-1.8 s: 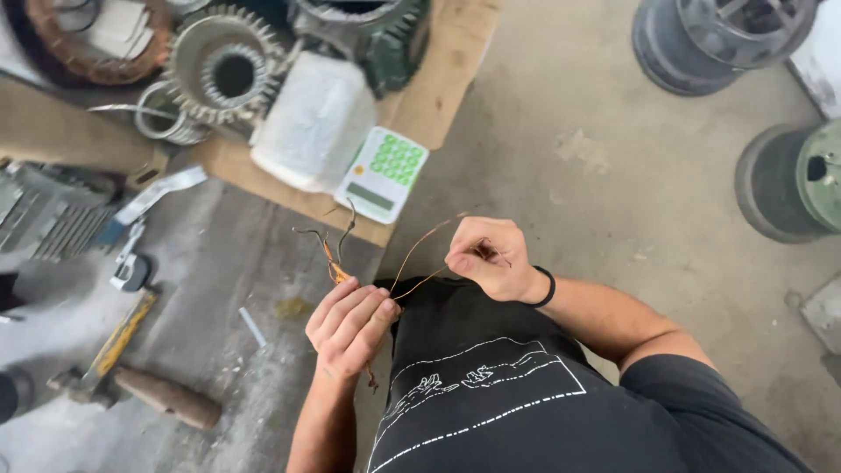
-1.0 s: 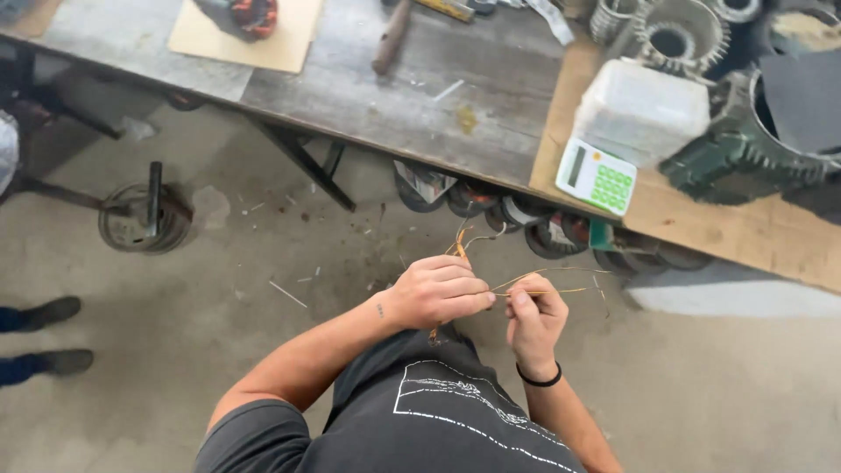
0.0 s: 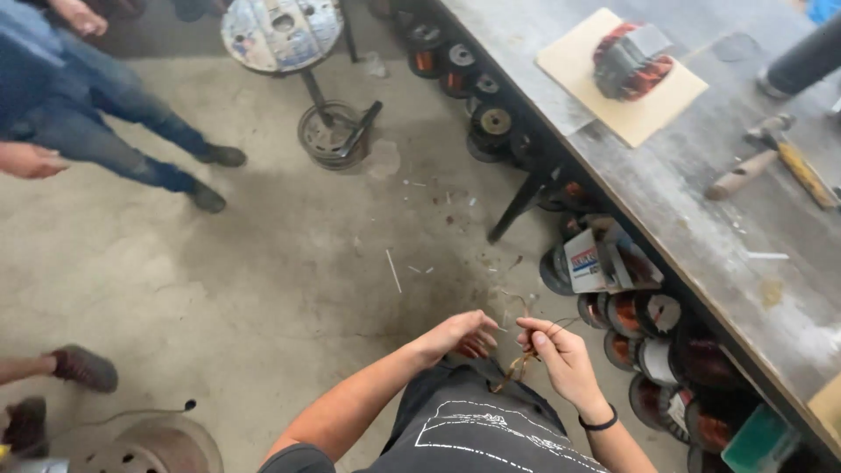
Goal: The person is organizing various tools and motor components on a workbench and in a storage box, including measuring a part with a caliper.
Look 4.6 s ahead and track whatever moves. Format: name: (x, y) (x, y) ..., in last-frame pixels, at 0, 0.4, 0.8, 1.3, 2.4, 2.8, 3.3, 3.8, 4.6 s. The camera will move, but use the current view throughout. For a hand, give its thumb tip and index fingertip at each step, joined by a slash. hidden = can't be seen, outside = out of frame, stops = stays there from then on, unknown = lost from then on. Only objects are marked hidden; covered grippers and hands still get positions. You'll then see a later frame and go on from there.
copper wire bundle: (515, 365) (453, 265) (546, 201) (631, 165) (565, 167) (455, 139) (498, 17) (524, 6) (524, 6)
micrometer caliper: outside outside outside outside (660, 181) (554, 96) (556, 63) (541, 24) outside
left hand: (487, 316)/(499, 328) (472, 279)/(475, 280) (556, 224)/(561, 220) (645, 190)/(641, 196) (597, 178)/(594, 169) (487, 145)/(487, 147) (513, 24)/(518, 40) (485, 143)/(486, 139) (572, 191)/(566, 194)
right hand: (539, 335)/(521, 323) (497, 282)/(491, 253) (807, 239)/(812, 228) outside (670, 208)/(651, 194) (570, 122)/(561, 116) (566, 100)/(561, 100) (531, 64)/(535, 62) outside

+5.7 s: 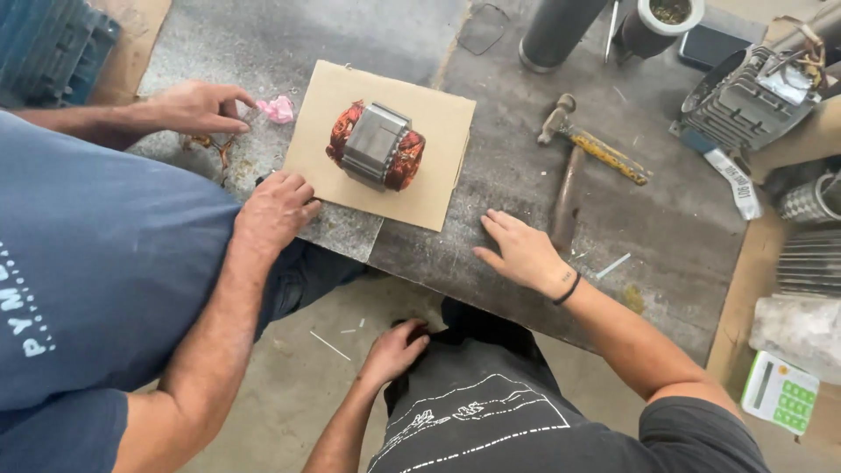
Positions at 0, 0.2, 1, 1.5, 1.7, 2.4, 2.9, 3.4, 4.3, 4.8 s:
thin dark wire loop: (482, 28) (482, 28) (482, 28) (482, 28) (478, 36) (579, 240) (672, 365) outside hidden hidden
left hand: (426, 336)/(424, 320) (435, 317)/(436, 298) (453, 310)/(451, 296) (488, 292)/(479, 251) (497, 296)/(485, 254) (471, 291)/(471, 263) (524, 326)/(533, 286) (529, 329)/(537, 325) outside outside
right hand: (478, 243)/(487, 207) (467, 151)/(468, 128) (456, 128)/(468, 83) (471, 124)/(474, 101) (459, 74)/(465, 51) (547, 296)/(559, 272) (629, 382)/(632, 381) outside (755, 396)/(745, 388) outside

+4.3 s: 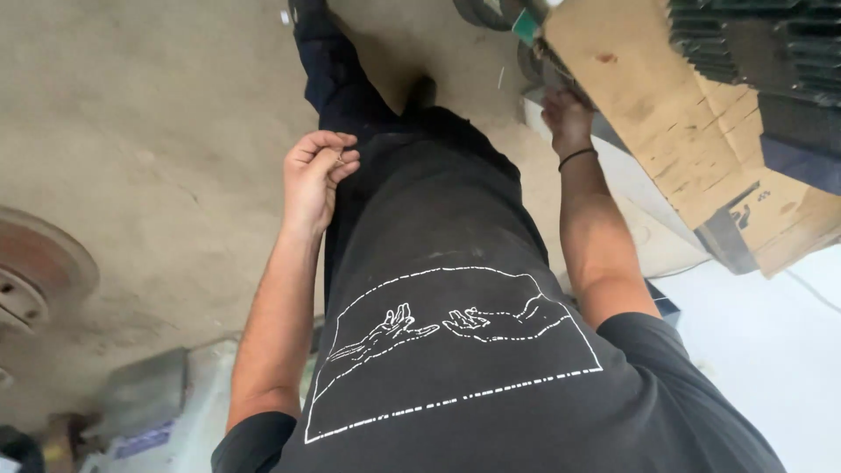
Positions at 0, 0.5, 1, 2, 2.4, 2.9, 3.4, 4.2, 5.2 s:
yellow-handled ball-peen hammer: hidden hidden hidden hidden hidden hidden hidden (515, 173) outside
brown wooden tapered tool: hidden hidden hidden hidden hidden hidden outside (517, 273) outside
left hand: (342, 149)/(343, 143) (408, 210)/(412, 190) (407, 240)/(464, 151) (37, 138)/(27, 81) outside unknown
right hand: (562, 89)/(559, 83) (454, 163)/(446, 138) (454, 305)/(449, 196) unknown

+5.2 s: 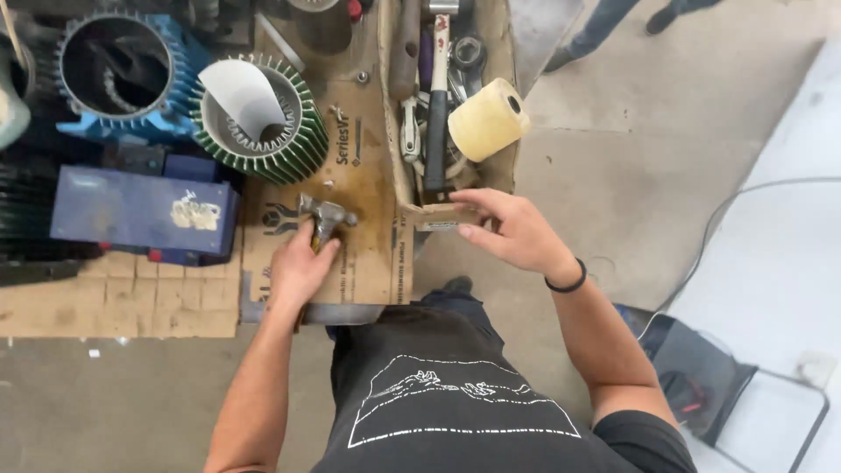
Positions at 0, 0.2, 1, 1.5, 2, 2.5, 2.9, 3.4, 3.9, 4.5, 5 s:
yellow-handled ball-peen hammer: (315, 244) (318, 250) (327, 264) stops
spool of pale yellow twine: (488, 120) (488, 120) (562, 12) (556, 9) outside (576, 184) (489, 240) (516, 228) (547, 250) (507, 226) (491, 267)
left hand: (341, 250)/(320, 230) (334, 243)/(317, 230) (403, 182)/(403, 173) (491, 128)/(456, 117) (609, 113)/(601, 72) (499, 179)/(522, 210) (559, 274)/(513, 259) (512, 284)/(496, 277) (467, 261)/(465, 259) (473, 267)/(485, 271) (454, 270)/(455, 256)
right hand: (465, 230)/(455, 199) (540, 210)/(529, 186) (570, 71)/outside (572, 47)/outside outside (626, 201)/(547, 149) (515, 246)/(518, 211) (546, 228)/(558, 199) (605, 254)/(492, 207) (570, 241)/(461, 176) (520, 286)/(461, 235)

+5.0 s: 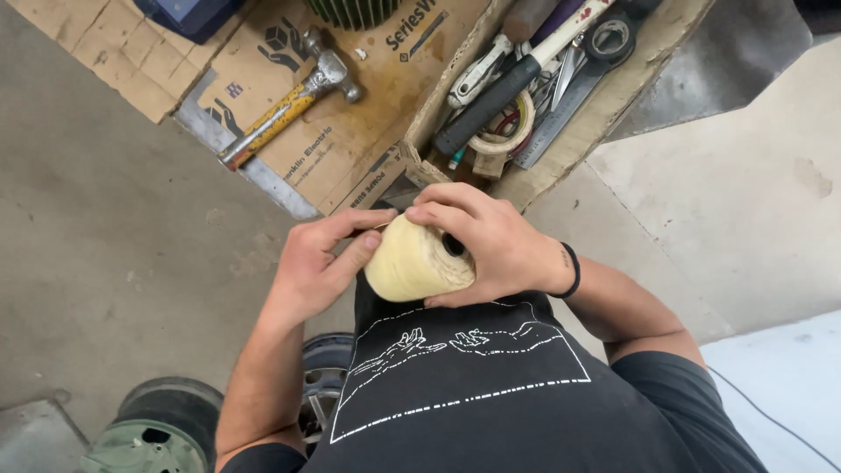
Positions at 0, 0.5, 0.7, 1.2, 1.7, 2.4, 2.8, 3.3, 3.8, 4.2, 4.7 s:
yellow-handled ball-peen hammer: (285, 112) (285, 112) (285, 112) (285, 112) (285, 112) (292, 107) (296, 105) (308, 110) (589, 6) outside outside
spool of pale yellow twine: (419, 259) (604, 95) outside outside outside stops
roll of masking tape: (499, 121) (504, 121) (506, 121) (510, 121) (522, 184) (581, 52) (577, 56) (563, 73) stops
left hand: (378, 234)/(392, 221) (604, 106)/(607, 24) (658, 5)/outside (531, 113)/(516, 84) (546, 193)/(524, 194) (457, 157)/(449, 140) (317, 136)/(280, 104) (314, 129)/(291, 114) (581, 19)/(574, 13) outside (604, 19)/outside
right hand: (425, 299)/(412, 208) (609, 111)/(634, 25) outside outside (597, 23)/(597, 5) (624, 37)/outside (587, 82)/(586, 78) (641, 97)/(643, 95) (657, 76)/(662, 88) (649, 74)/(662, 88) (638, 86)/(657, 95)

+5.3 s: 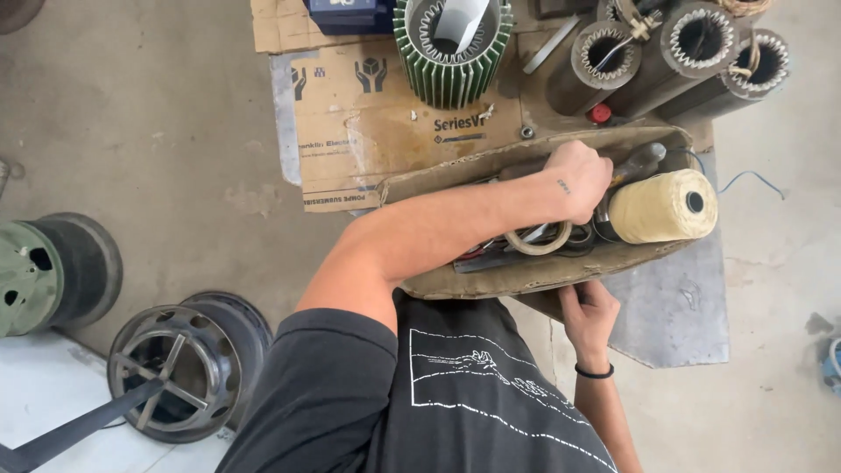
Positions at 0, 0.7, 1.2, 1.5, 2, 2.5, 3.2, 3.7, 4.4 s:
yellow-handled ball-peen hammer: (610, 176) (570, 228) (637, 375) (627, 336) (621, 329) (516, 331) hidden hidden hidden
left hand: (586, 201)/(590, 180) (559, 271)/(561, 213) (521, 214)/(530, 204) (497, 136)/(523, 125) (375, 129)/(392, 119) (215, 172)/(219, 168) (149, 202)/(157, 202) (91, 71)/(103, 85) outside
right hand: (570, 281)/(568, 291) (613, 306)/(603, 295) (639, 338)/(649, 348) (625, 310)/(651, 305) (645, 304)/(660, 298) (457, 269)/(458, 260) (87, 146)/(96, 104) outside outside

